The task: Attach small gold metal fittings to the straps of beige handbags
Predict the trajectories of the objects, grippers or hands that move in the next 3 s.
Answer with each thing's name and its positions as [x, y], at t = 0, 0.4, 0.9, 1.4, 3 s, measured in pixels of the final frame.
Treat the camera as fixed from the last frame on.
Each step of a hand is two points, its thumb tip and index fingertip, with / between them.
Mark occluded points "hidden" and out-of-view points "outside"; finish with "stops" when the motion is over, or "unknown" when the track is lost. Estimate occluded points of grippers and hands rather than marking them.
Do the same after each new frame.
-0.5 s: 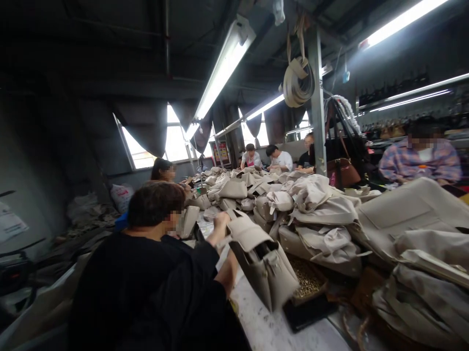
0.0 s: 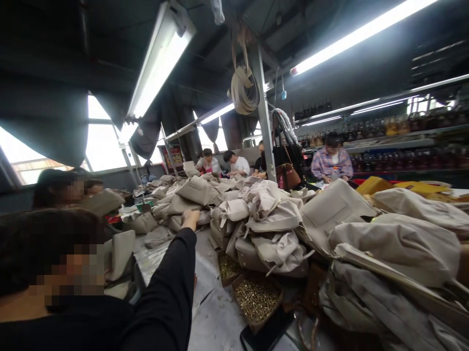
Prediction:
beige handbag with buckle strap: [333, 210] [333, 210] [333, 210] [326, 218] hidden

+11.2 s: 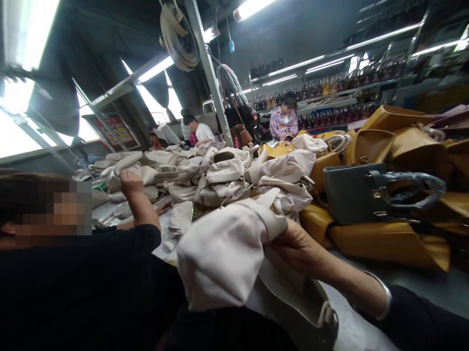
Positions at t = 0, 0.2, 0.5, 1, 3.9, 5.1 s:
beige handbag with buckle strap: hidden [305, 313] [291, 295] [290, 286] [265, 245] [282, 282]
beige fabric zippered inner pouch: [224, 252] [275, 266] [296, 265] [291, 274] [262, 249] [275, 273]
small gold metal fitting: hidden hidden hidden hidden [202, 208] [249, 231]
right hand: [255, 243]/[248, 240] [274, 236]/[270, 234] [290, 248]/[293, 255] [277, 256]/[282, 268] [264, 239]/[255, 238] [258, 240]/[249, 233]

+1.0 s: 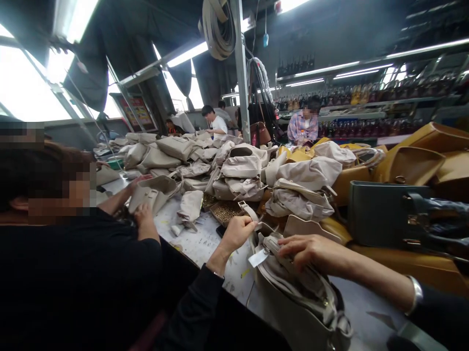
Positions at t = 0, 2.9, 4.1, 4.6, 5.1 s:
beige handbag with buckle strap: [299, 297] [279, 250] [296, 293] stops
beige fabric zippered inner pouch: [302, 285] [274, 253] [286, 281] stops
small gold metal fitting: hidden [216, 199] [267, 232] [270, 239] [274, 236]
left hand: [257, 223]/[249, 234] [221, 197]/[220, 201] [269, 238]/[271, 243] [265, 239]/[268, 241] [271, 240]/[276, 238]
right hand: [292, 264]/[295, 277] [282, 243]/[272, 240] [275, 244]/[267, 234] [278, 239]/[276, 239] [276, 241]/[272, 240]

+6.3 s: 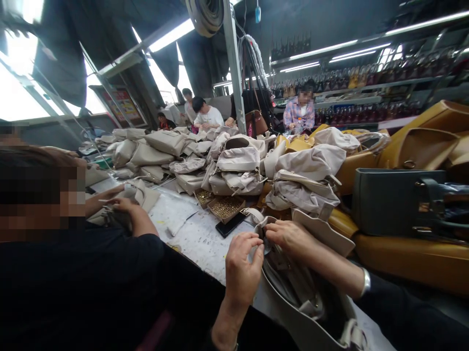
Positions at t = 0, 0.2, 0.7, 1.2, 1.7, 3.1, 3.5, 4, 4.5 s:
beige handbag with buckle strap: [306, 295] [307, 291] [311, 293] [316, 293] [318, 291] [318, 293] [311, 292] stops
beige fabric zippered inner pouch: [292, 280] [292, 280] [292, 280] [303, 280] [305, 281] [306, 285] [305, 282] [302, 287] [296, 275]
small gold metal fitting: [261, 235] [264, 235] [272, 235] [280, 234] [285, 232] [283, 237] hidden hidden hidden
left hand: [259, 245]/[264, 245] [259, 251]/[265, 250] [260, 246]/[267, 237] [279, 236]/[281, 234] [285, 237]/[283, 233] [280, 242]/[281, 240] [259, 230]/[256, 219] [263, 224]/[265, 223] [266, 222]/[265, 226]
right hand: [271, 239]/[270, 244] [269, 237]/[269, 242] [278, 242]/[277, 249] [287, 241]/[288, 246] [288, 236]/[287, 238] [284, 238]/[285, 236] [281, 237]/[282, 237] [273, 237]/[272, 240] [273, 232]/[270, 235]

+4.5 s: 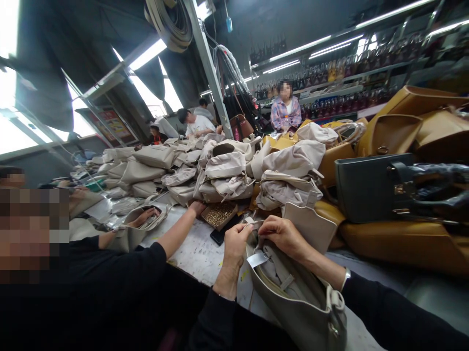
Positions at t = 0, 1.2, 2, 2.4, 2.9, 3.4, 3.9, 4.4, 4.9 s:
left hand: [254, 226]/[255, 229] [256, 227]/[253, 244] [256, 230]/[258, 228] [256, 225]/[257, 223] [257, 227]/[257, 226] stops
right hand: [262, 234]/[259, 238] [262, 234]/[260, 238] [265, 236]/[264, 238] [263, 233]/[261, 237] [262, 233]/[259, 237] [262, 233]/[261, 235] [260, 233]/[261, 234] [263, 231]/[264, 223] [263, 230]/[263, 226]

